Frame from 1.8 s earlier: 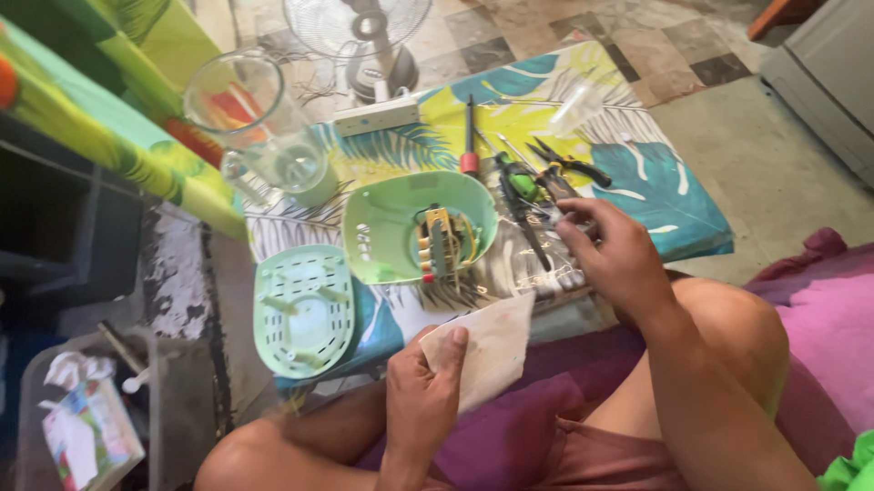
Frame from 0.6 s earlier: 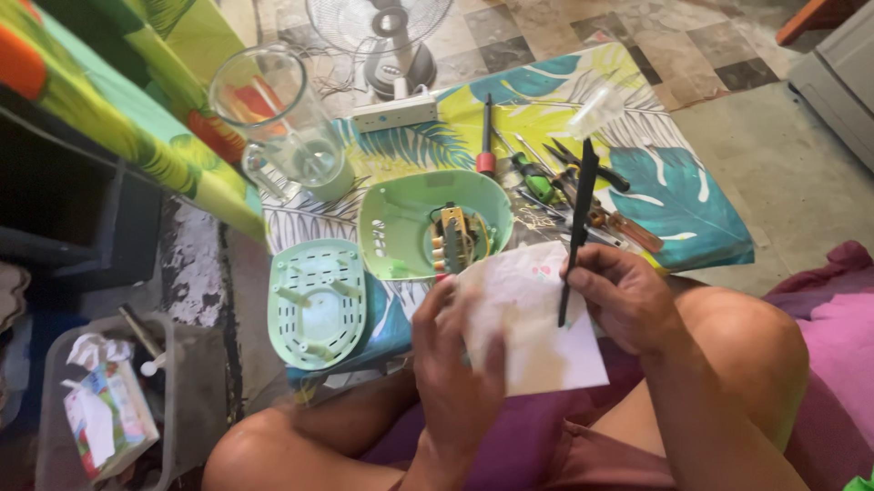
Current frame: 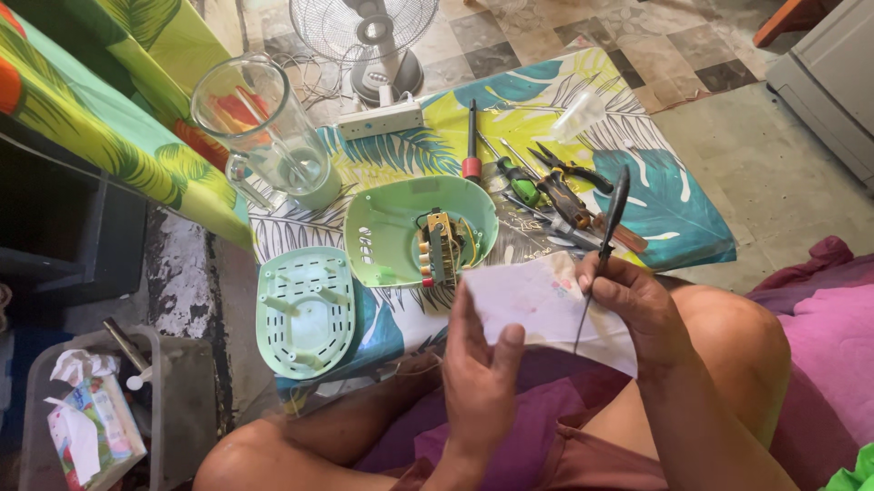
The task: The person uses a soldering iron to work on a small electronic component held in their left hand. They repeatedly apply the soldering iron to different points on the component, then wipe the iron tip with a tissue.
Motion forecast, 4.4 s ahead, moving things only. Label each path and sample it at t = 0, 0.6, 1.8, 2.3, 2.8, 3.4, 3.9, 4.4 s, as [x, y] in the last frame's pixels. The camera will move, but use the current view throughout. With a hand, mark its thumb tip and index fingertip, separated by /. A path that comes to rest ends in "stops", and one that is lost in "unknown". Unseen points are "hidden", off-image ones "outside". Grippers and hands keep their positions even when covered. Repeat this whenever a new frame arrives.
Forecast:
white tissue: [544, 308] [563, 367] [520, 330] [511, 316] [534, 312] [536, 304] [537, 314] [552, 305]
long thin black tool: [604, 255] [617, 243] [607, 297] [591, 292] [601, 287] [601, 284] [603, 279] [641, 248]
left hand: [515, 328]/[485, 285] [536, 322]/[531, 305] [499, 304]/[506, 285] [487, 298]/[494, 271] [502, 307]/[500, 296] [514, 308]/[510, 297] [512, 323]/[508, 311] [498, 324]/[506, 307]
right hand: [598, 287]/[588, 282] [566, 295]/[566, 285] [530, 306]/[542, 291] [534, 323]/[523, 280] [555, 296]/[545, 289] [553, 291]/[541, 281] [546, 308]/[536, 293] [614, 266]/[593, 257]

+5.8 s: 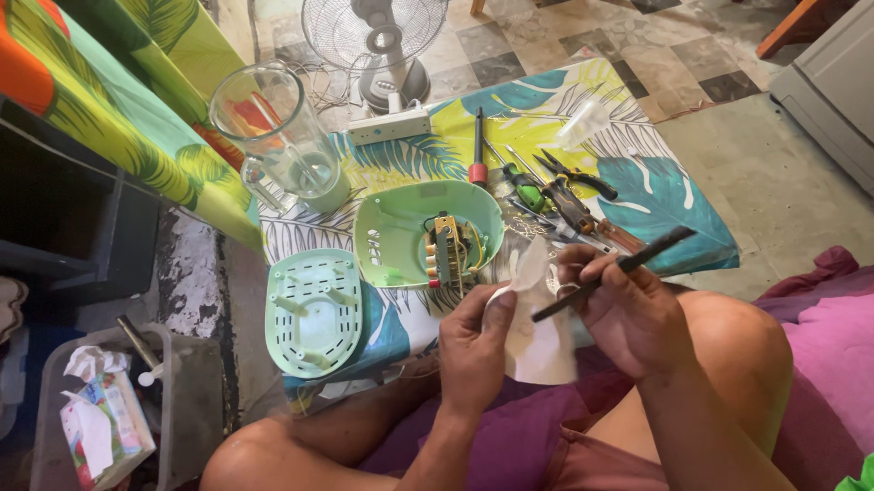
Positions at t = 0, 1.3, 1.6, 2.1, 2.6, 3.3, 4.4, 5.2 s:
white tissue: [535, 321] [564, 298] [543, 321] [534, 314] [525, 350] [534, 320] [528, 336] [514, 329]
long thin black tool: [615, 273] [683, 283] [609, 276] [567, 277] [565, 313] [586, 348] hidden hidden
left hand: [513, 296]/[523, 288] [501, 293]/[514, 287] [499, 295]/[518, 287] [506, 305]/[510, 282] [508, 301]/[524, 276] [493, 311]/[513, 306] [502, 306]/[519, 289] [493, 282]/[516, 287]
right hand: [618, 272]/[592, 278] [656, 301]/[635, 290] [587, 286]/[573, 283] [564, 290]/[541, 272] [533, 334]/[529, 273] [552, 312]/[542, 291] [539, 318]/[538, 293] [543, 312]/[526, 283]

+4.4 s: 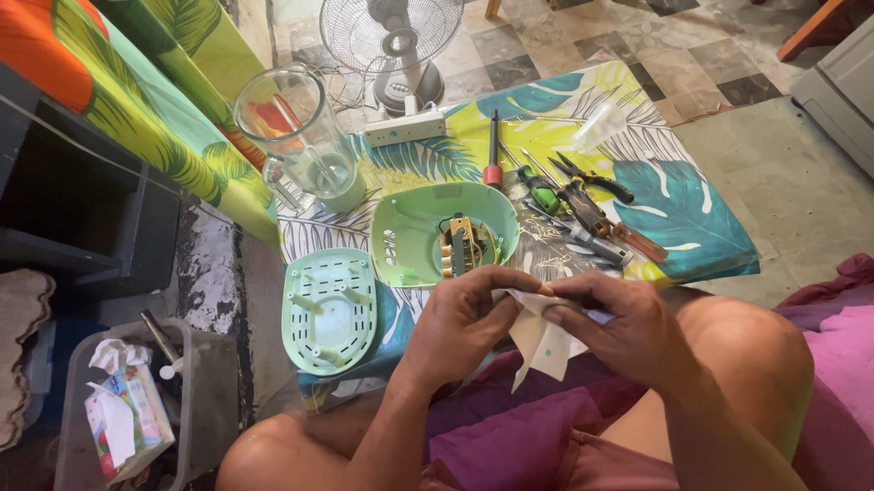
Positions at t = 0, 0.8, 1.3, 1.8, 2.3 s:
white tissue: [542, 334] [529, 327] [536, 310] [539, 286] [552, 280]
left hand: [517, 304]/[534, 287] [508, 280]/[530, 285] [520, 282]/[534, 277] [546, 285]/[556, 294] [554, 277]/[567, 276]
right hand: [554, 316]/[552, 291] [558, 310]/[541, 281] [561, 315]/[547, 277] [561, 296]/[563, 278] [578, 293]/[579, 271]

